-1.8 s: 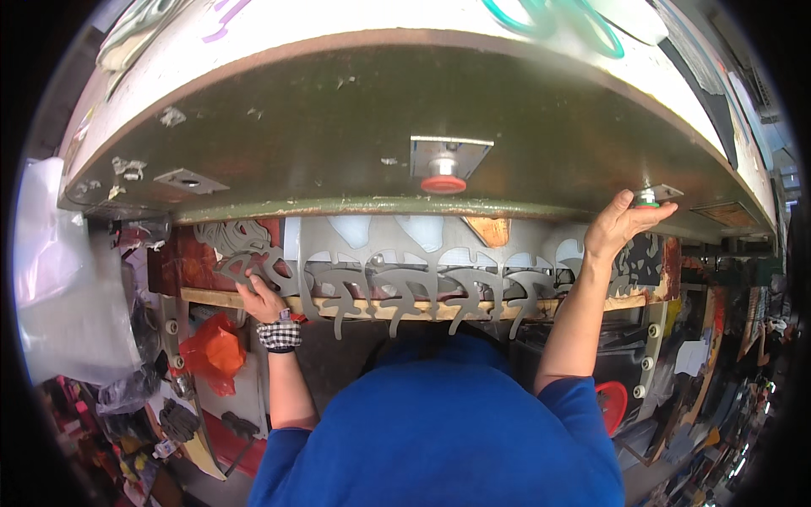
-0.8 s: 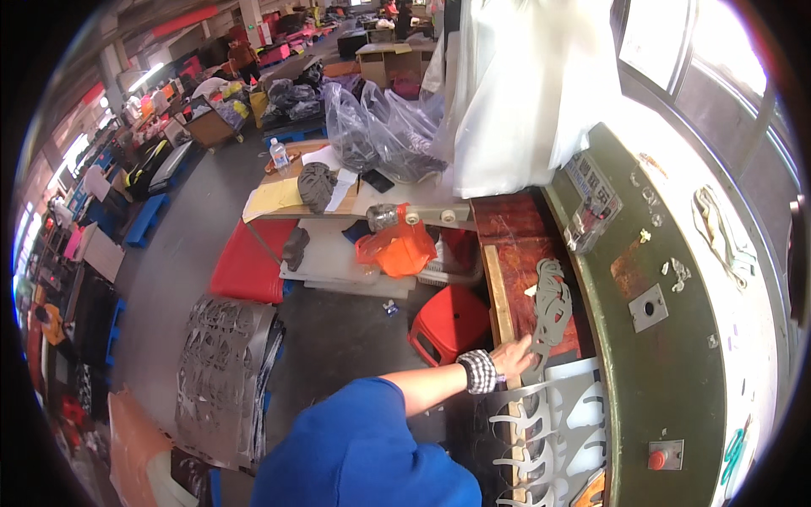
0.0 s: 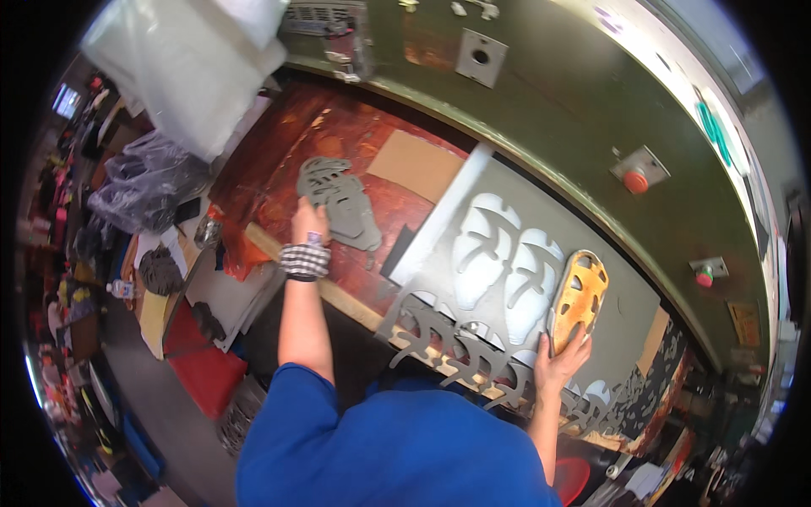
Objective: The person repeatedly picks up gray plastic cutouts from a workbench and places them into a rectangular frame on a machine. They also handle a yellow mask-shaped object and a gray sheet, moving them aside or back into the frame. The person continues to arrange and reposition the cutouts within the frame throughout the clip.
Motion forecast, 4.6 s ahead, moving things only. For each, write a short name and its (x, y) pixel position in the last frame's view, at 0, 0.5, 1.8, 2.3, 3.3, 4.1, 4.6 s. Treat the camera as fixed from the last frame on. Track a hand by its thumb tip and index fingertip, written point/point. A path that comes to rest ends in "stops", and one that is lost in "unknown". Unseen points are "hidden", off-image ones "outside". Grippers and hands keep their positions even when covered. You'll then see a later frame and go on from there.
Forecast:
yellow mask-shaped cutting die: (578, 302) (580, 295) (639, 346) (606, 272) (613, 240) (596, 247) (629, 267)
large gray perforated sheet: (526, 285) (526, 285) (526, 285) (539, 270) (569, 237) (512, 248) (583, 237)
gray plastic cutout: (347, 213) (401, 140) stops
red wooden sliding table: (475, 266) (475, 266) (475, 266) (485, 275) (539, 242) (534, 261) (632, 243)
left hand: (320, 206)/(307, 200) (504, 261)/(508, 251) (587, 397)/(591, 396) (412, 239)/(404, 215) (445, 162)/(434, 152) (387, 193)/(377, 200) (634, 254)/(623, 257)
right hand: (546, 339)/(583, 325) (552, 333)/(596, 306) (618, 389)/(636, 372) (588, 301)/(639, 278) (643, 294)/(641, 303) (580, 280)/(615, 268) (635, 301)/(645, 296)

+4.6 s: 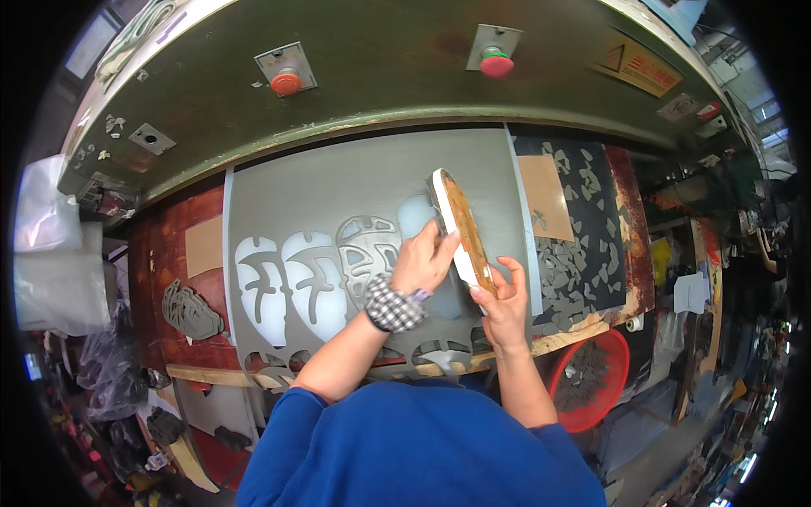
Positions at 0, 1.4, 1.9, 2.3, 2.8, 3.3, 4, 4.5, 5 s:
yellow mask-shaped cutting die: (461, 232) (598, 265) (560, 209) (497, 202) (487, 159) (487, 159) (487, 159) (507, 209) (559, 254)
large gray perforated sheet: (374, 247) (374, 247) (374, 247) (374, 247) (384, 236) (374, 214) (381, 223) (392, 247) (392, 247)
gray plastic cutout: (445, 228) (341, 231) (367, 316) stops
red wooden sliding table: (387, 260) (387, 260) (387, 260) (387, 260) (385, 229) (389, 228) (392, 220) (387, 243) (387, 243)
left hand: (441, 233)/(438, 236) (332, 259)/(318, 239) (520, 295)/(537, 286) (279, 276)/(278, 258) (246, 252)/(245, 248) (253, 203)/(251, 205) (276, 261)/(274, 262) (280, 254)/(275, 243) (530, 215)/(531, 233)
right hand: (476, 287)/(498, 255) (612, 294)/(595, 268) (550, 279)/(567, 254) (487, 255)/(524, 220) (534, 137)/(569, 129) (495, 114)/(559, 97) (521, 233)/(527, 240) (490, 259)/(524, 211) (561, 283)/(562, 251)

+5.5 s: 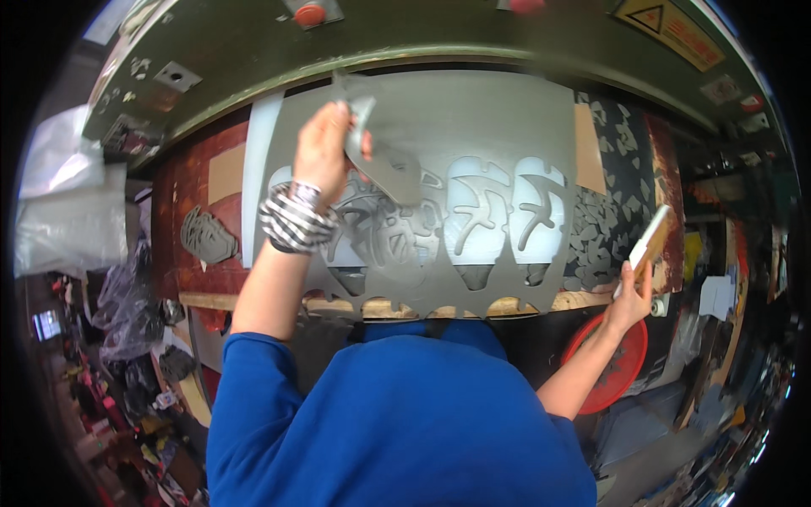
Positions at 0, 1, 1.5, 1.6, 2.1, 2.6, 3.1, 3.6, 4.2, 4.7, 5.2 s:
yellow mask-shaped cutting die: (648, 246) (631, 261) (631, 261) (631, 261) (631, 261) (631, 261) (631, 261) (637, 255) (643, 248) (629, 266) (343, 156)
large gray perforated sheet: (433, 196) (433, 196) (433, 196) (433, 196) (433, 196) (433, 196) (416, 187) (398, 197) (418, 193) (423, 186) (375, 188)
gray plastic cutout: (412, 228) (412, 228) (412, 228) (407, 229) (274, 100) (179, 241) hidden hidden hidden hidden hidden
gray plastic cutout: (383, 231) (359, 217) (392, 214) (402, 220) (250, 104) (164, 245) hidden hidden hidden hidden hidden
gray plastic cutout: (378, 150) (376, 202) (402, 202) (409, 212) (269, 88) (185, 233) (206, 237) stops
left hand: (340, 106)/(357, 122) (397, 232)/(410, 214) (411, 274)/(442, 266) (405, 290)/(435, 280) (194, 80)/(219, 73) (192, 216)/(189, 200) (264, 273)/(253, 254) (282, 284)/(281, 292) (274, 211)/(259, 199) (265, 214)/(252, 203) (280, 216)/(262, 203)
right hand: (624, 264)/(643, 259) (444, 313)/(451, 291) (445, 297)/(451, 274) (449, 295)/(452, 274) (438, 284)/(441, 273) (522, 267)/(521, 255) (593, 258)/(609, 256) (609, 245)/(639, 241) (619, 265)/(650, 263) (637, 298)/(625, 260) (380, 224)/(401, 169)

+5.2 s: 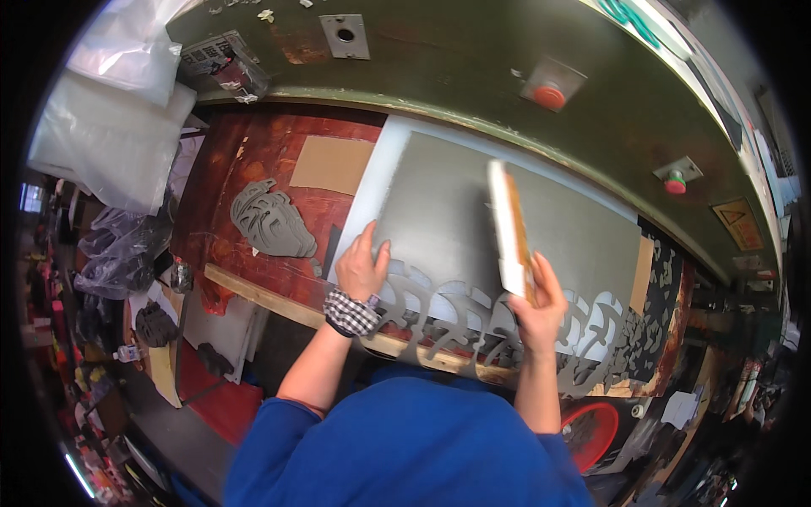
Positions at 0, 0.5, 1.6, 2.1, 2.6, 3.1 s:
yellow mask-shaped cutting die: (509, 231) (430, 200) hidden (436, 184) (434, 199) (523, 216)
large gray perforated sheet: (494, 260) (491, 264) (495, 231) (465, 237) (491, 257) (491, 257)
red wooden sliding table: (444, 247) (444, 247) (439, 211) (405, 201) (434, 240) (434, 240)
left hand: (386, 244)/(373, 222) (384, 235)/(378, 214) (388, 205)/(385, 211) (372, 232)/(367, 233) (384, 232)/(379, 221) (396, 197)/(386, 204)
right hand: (509, 298)/(532, 257) (429, 248)/(469, 202) (626, 285)/(648, 286) (581, 226)/(596, 218) (431, 253)/(470, 207) (524, 268)/(551, 232)

